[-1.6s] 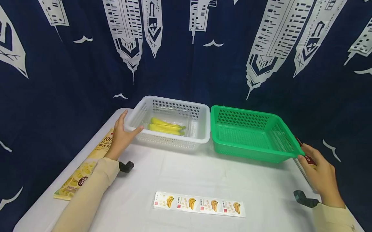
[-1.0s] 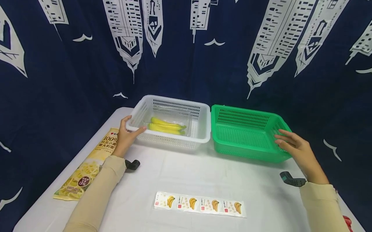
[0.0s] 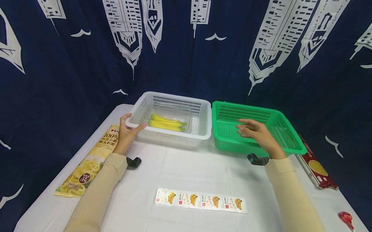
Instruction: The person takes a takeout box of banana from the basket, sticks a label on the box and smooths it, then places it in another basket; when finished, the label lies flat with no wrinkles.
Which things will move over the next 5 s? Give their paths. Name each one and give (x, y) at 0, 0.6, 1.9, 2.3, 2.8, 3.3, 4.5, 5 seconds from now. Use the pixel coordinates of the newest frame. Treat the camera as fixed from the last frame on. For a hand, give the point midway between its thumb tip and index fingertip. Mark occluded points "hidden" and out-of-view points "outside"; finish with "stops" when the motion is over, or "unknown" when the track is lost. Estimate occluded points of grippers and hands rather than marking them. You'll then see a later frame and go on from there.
clear plastic box of bananas: (170, 118) (170, 118) (170, 118) (170, 118) (169, 118) (169, 118) (173, 111) (180, 108)
right hand: (243, 124) (227, 119) (197, 112) (194, 114) (191, 117) (191, 116) (195, 106) (207, 103)

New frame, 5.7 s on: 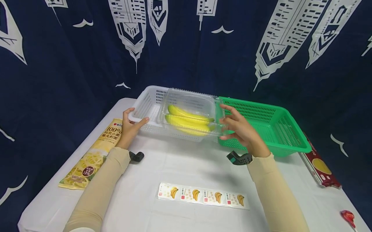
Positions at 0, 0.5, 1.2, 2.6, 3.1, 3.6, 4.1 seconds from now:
clear plastic box of bananas: (191, 115) (198, 125) (206, 141) (212, 162) stops
left hand: (145, 113) (145, 113) (145, 113) (144, 113) (145, 113) (146, 110) (159, 123)
right hand: (225, 112) (231, 124) (243, 142) (246, 162) (246, 160) (252, 158) (242, 158)

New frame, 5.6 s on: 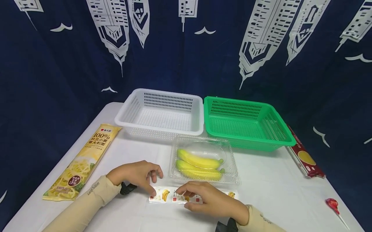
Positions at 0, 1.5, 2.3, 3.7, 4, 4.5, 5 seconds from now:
banana label sticker: (161, 195) (161, 195) (165, 194) (165, 191) (166, 188) (174, 180) (183, 165)
left hand: (163, 187) (161, 196) (164, 198) (156, 189) (165, 170) (177, 145) (183, 145)
right hand: (185, 199) (170, 199) (170, 202) (174, 195) (176, 191) (186, 180) (198, 165)

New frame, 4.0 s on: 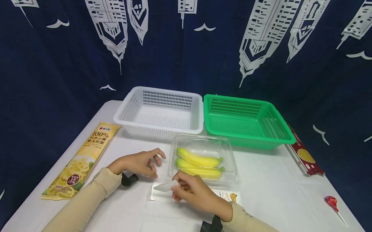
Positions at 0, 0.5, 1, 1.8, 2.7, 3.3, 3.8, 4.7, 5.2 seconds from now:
banana label sticker: (166, 187) (174, 179) (183, 164) (206, 147) (207, 149) stops
left hand: (165, 168) (176, 144) (183, 144) (185, 147) stops
right hand: (176, 190) (186, 179) (198, 164) (211, 147) (213, 151) (214, 148) (214, 149) (212, 148) (209, 151)

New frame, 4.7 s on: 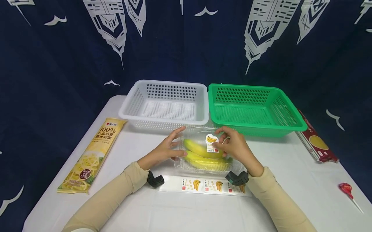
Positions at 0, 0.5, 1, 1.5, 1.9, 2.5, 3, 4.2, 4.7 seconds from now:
clear plastic box of bananas: (209, 151) (209, 151) (209, 151) (209, 151) (209, 151) (209, 151) (210, 151) (214, 155) (216, 145)
banana label sticker: (212, 143) (213, 143) (212, 143) (212, 143) (212, 143) (212, 143) (212, 143) (217, 147) (220, 136)
left hand: (190, 140) (190, 140) (190, 140) (190, 139) (190, 139) (190, 139) (189, 140) (190, 142) (190, 129)
right hand: (217, 141) (215, 143) (217, 142) (242, 123) (276, 109) (315, 115) (306, 123) stops

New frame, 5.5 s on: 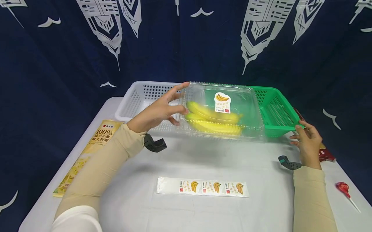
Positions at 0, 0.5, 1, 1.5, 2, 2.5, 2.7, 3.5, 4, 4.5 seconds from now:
clear plastic box of bananas: (221, 111) (223, 90) (231, 88) (237, 90) (241, 94) (243, 102) (244, 104) (243, 108) stops
banana label sticker: (223, 102) (224, 80) (232, 78) (238, 81) (242, 86) (245, 93) (246, 96) (245, 100) stops
left hand: (191, 98) (195, 77) (205, 75) (213, 80) (220, 85) (226, 90) (227, 92) (230, 95) (231, 99) (233, 100)

